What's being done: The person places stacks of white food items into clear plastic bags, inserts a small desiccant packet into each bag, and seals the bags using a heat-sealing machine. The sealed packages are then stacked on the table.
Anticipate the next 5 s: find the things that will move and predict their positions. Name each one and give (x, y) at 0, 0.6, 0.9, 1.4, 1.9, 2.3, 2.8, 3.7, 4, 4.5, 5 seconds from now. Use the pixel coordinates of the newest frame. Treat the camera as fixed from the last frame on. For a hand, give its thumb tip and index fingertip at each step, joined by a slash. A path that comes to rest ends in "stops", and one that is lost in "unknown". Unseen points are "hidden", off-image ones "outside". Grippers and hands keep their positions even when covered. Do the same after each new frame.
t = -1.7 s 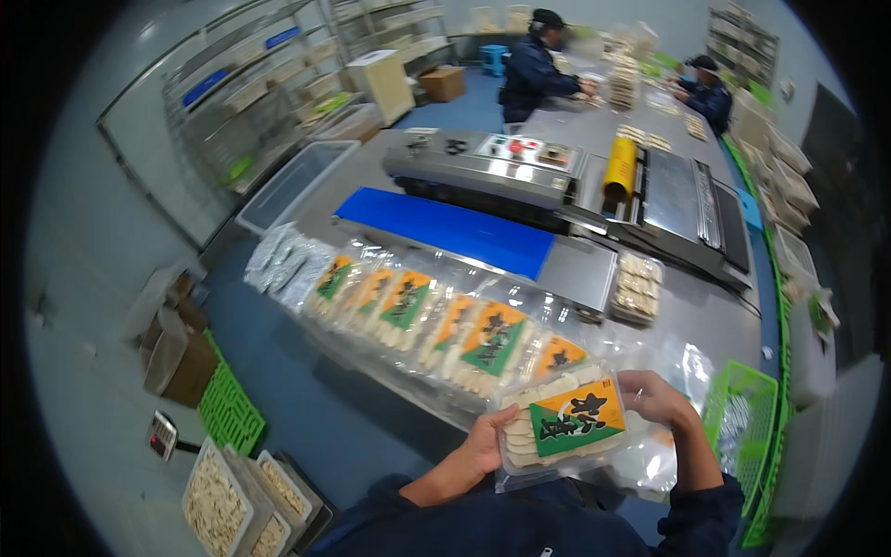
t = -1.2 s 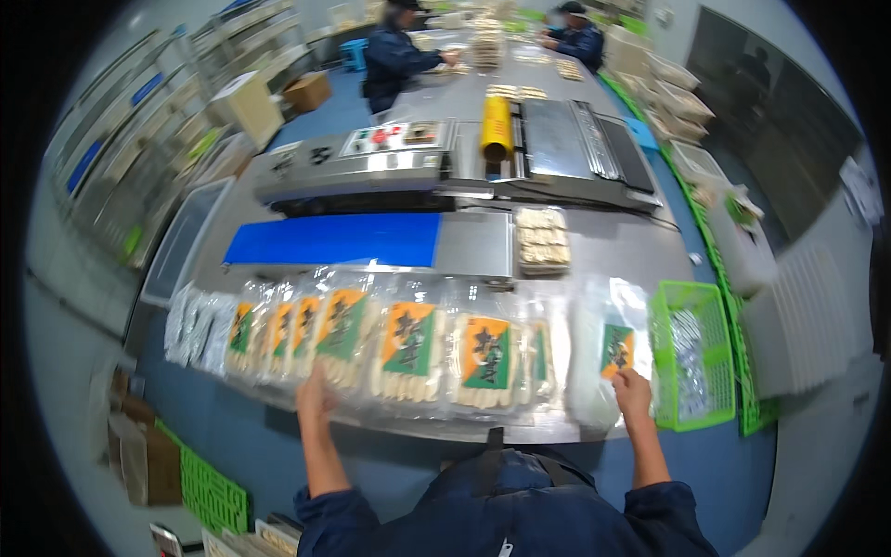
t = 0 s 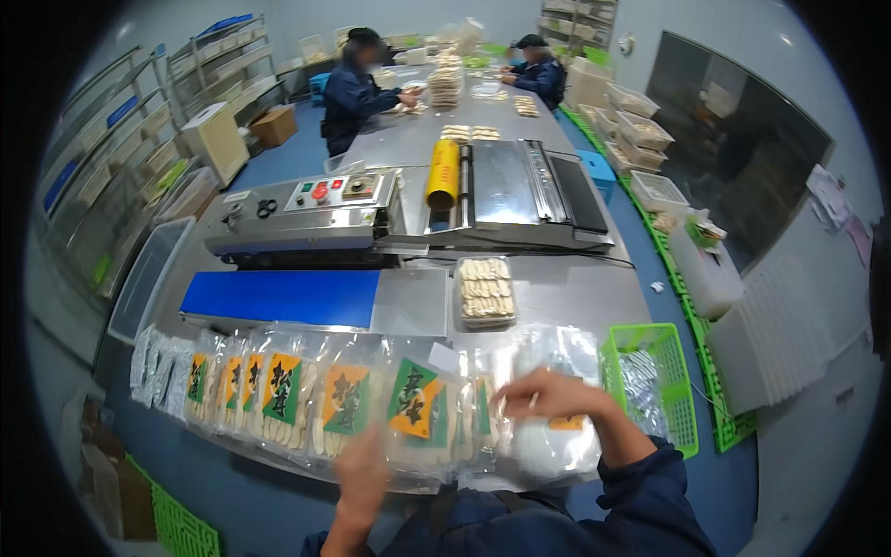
clear bag with orange-green label: (416, 397) (350, 404) (348, 397) (359, 384) (409, 436) (392, 449) (378, 421) (442, 498) (458, 493) (461, 445) (490, 448)
clear tray of white slices: (486, 288) (484, 287) (514, 260) (422, 467) (430, 517) (401, 465) (389, 436) hidden hidden hidden hidden
left hand: (375, 447)/(376, 429) (327, 463)/(323, 457) (323, 450)/(317, 449) (346, 441)/(341, 432) (365, 514)/(356, 483) (390, 530)/(387, 499) (411, 477)/(419, 472) (364, 474)/(388, 452) (395, 467)/(414, 449) (395, 442)/(419, 425) (426, 432)/(451, 421)
right hand: (513, 410)/(496, 399) (512, 283)/(513, 290) (549, 259)/(550, 268) (464, 449)/(468, 456) (485, 503)/(486, 508) (462, 504)/(460, 506) (461, 456)/(451, 466) (510, 480)/(503, 482) (635, 371)/(631, 374) (636, 374)/(638, 371) (663, 393)/(664, 387)

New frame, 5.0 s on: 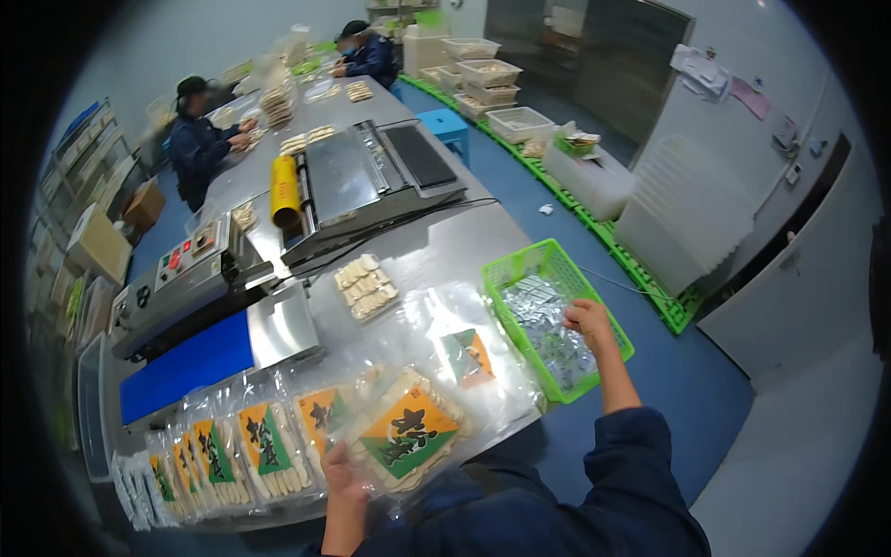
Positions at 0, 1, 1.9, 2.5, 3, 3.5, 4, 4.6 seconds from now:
clear bag with orange-green label: (406, 433) (451, 456) (414, 417) (362, 456) (226, 486) (173, 477) (165, 481) (165, 481)
clear bag with orange-green label: (466, 358) (466, 358) (466, 358) hidden hidden (473, 357) (445, 351) (366, 377)
small desiccant packet: (565, 322) (573, 329) (564, 298) (375, 390) hidden hidden hidden hidden
left hand: (339, 442)/(359, 422) (388, 448)/(410, 433) (351, 438)/(366, 426) (323, 476)/(343, 458) (218, 516)/(226, 494) (188, 498)/(188, 505) (412, 410)/(417, 417) (348, 419)/(344, 402)
right hand: (564, 310)/(564, 303) (568, 324)/(566, 329) (563, 303)/(563, 305) (374, 392)/(377, 389) (326, 375)/(325, 370) (494, 392)/(507, 384) (443, 387)/(450, 393) (436, 393)/(434, 382)

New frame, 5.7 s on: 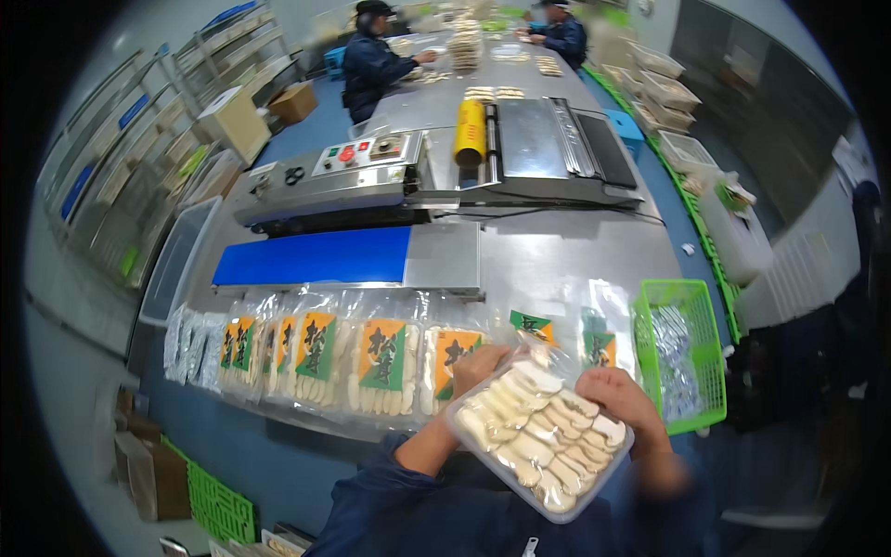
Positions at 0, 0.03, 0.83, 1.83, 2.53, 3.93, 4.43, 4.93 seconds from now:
clear bag with orange-green label: (530, 330) (535, 334) (623, 419) (600, 389) (555, 449) (545, 413) (520, 398) (537, 391)
clear tray of white slices: (540, 436) (549, 433) (580, 474) (595, 400) hidden hidden hidden hidden
small desiccant packet: hidden hidden hidden hidden hidden hidden (659, 323) (601, 349)
left hand: (515, 364)/(509, 352) (518, 365)/(513, 355) (532, 457)/(542, 435) (571, 443)/(570, 448) (507, 401)/(528, 392) (479, 377)/(503, 372) (449, 376)/(473, 367) (462, 376)/(494, 372)
right hand: (595, 375)/(594, 389) (598, 383)/(597, 395) (608, 509)/(601, 511) (611, 436)/(586, 433) (656, 452)/(644, 454) (660, 316)/(669, 317) (668, 317)/(671, 320) (599, 345)/(601, 349)

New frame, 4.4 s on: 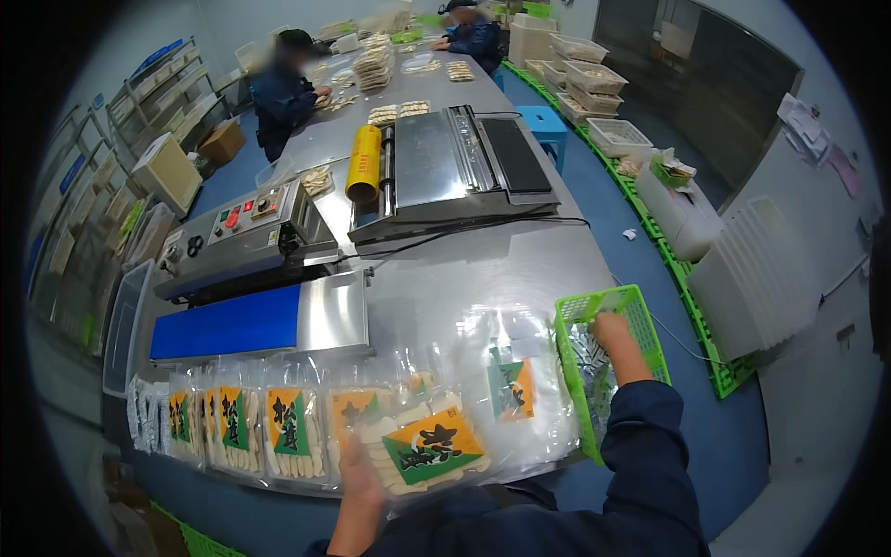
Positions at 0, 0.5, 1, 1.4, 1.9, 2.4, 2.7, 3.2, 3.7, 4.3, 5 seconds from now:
clear bag of white slices with orange-green label: (234, 423) (234, 423) (234, 423) (234, 423) (234, 423) (244, 416) (240, 423) (259, 379) (338, 325) (327, 318) (304, 321)
clear bag with orange-green label: (429, 446) (440, 441) (359, 433) (460, 390) (512, 396) stops
small desiccant packet: (592, 331) (501, 392) hidden hidden hidden hidden hidden hidden hidden hidden hidden
left hand: (352, 434)/(378, 420) (363, 433)/(396, 425) (300, 460)/(327, 440) (371, 460)/(380, 442) (257, 473)/(235, 458) (243, 450)/(228, 428) (223, 433)/(216, 415) (248, 322)/(259, 329) (317, 275)/(321, 282) (289, 273)/(292, 278) (233, 305)/(236, 300)
right hand: (600, 324)/(605, 325) (497, 389)/(501, 392) (453, 342)/(448, 345) (491, 328)/(483, 332) (506, 323)/(513, 313) (281, 366)/(290, 372) (274, 363)/(275, 370) (307, 317)/(308, 331) (389, 271)/(388, 278) (359, 263)/(358, 268) (321, 268)/(320, 271)

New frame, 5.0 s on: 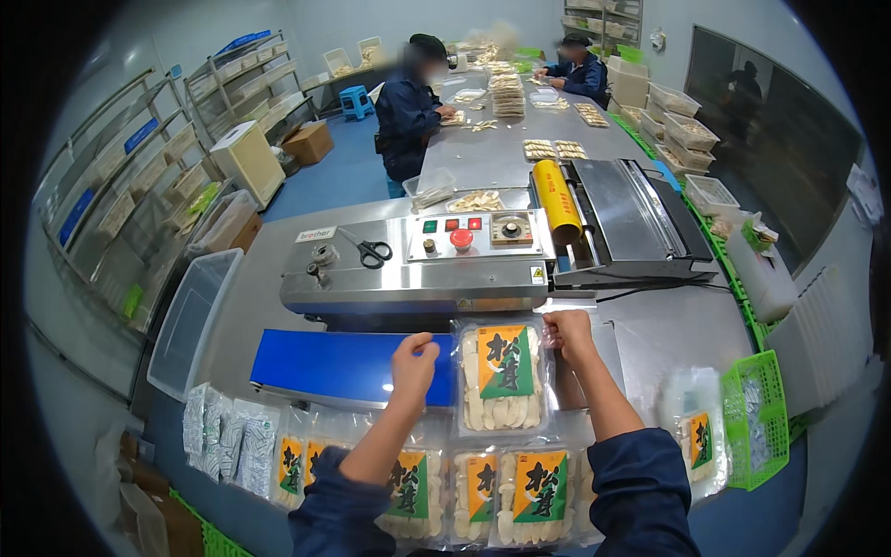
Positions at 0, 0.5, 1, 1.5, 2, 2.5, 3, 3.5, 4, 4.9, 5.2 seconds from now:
clear bag of white slices with orange-green label: (503, 369) (465, 358) (465, 358) (465, 358) (465, 358) (465, 358) (465, 358) (465, 358) (302, 351) (242, 374) (242, 374)
clear bag with orange-green label: (319, 464) (319, 464) (339, 477) (348, 482) (277, 496) (243, 514) (307, 483) (514, 477) (555, 484) (416, 486) (374, 486)
left hand: (435, 347)/(433, 340) (291, 456)/(279, 447) (323, 424)/(321, 420) (327, 422)/(326, 425) (244, 455)/(249, 453) (212, 477)/(219, 469) (272, 416)/(278, 416) (252, 389)/(254, 388) (257, 375)/(265, 383) (272, 394)/(284, 387) (328, 407)/(356, 414)
right hand: (547, 315)/(547, 320) (541, 336)/(538, 339) (542, 483)/(538, 479) (445, 522)/(446, 520) (408, 499)/(409, 473) (400, 477)/(412, 450) (330, 423)/(329, 429) (542, 437)/(530, 436) (605, 454)/(594, 445) (447, 426)/(444, 437) (408, 413)/(407, 425)

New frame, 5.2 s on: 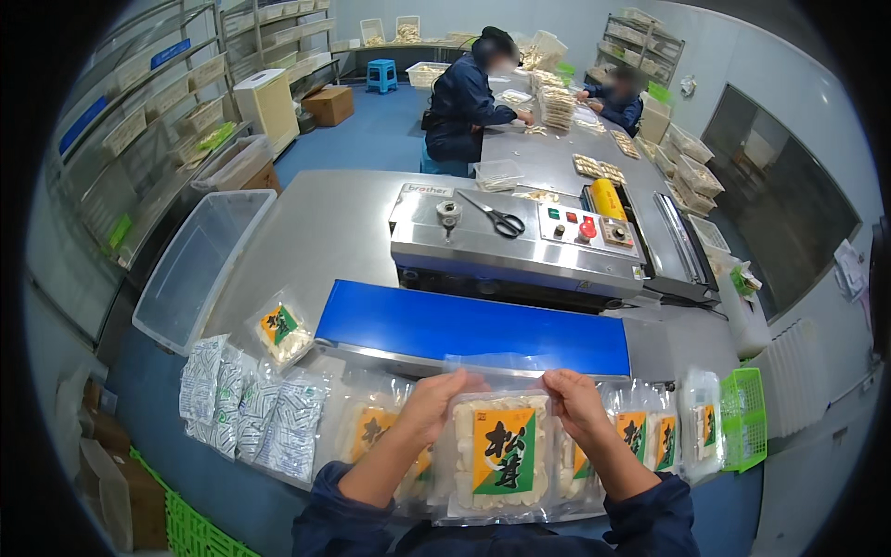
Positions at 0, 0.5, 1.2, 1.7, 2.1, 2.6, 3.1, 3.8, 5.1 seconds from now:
clear bag with orange-green label: (501, 450) (424, 448) (397, 468) (383, 486) (388, 484) (414, 479) (572, 427) (643, 371) (565, 353)
left hand: (461, 369)/(478, 378) (348, 389)/(369, 392) (315, 418)/(335, 423) (300, 446)/(317, 447) (304, 441)/(323, 443) (332, 425)/(351, 426) (542, 348)/(552, 356) (615, 317)/(618, 325) (501, 370)/(494, 358)
right hand: (547, 373)/(543, 384) (564, 233)/(565, 230) (528, 224)/(534, 216) (545, 211)/(550, 211) (557, 228)/(561, 229) (550, 244)/(552, 245) (625, 367)/(616, 374) (681, 332)/(678, 338) (605, 310)/(605, 317)

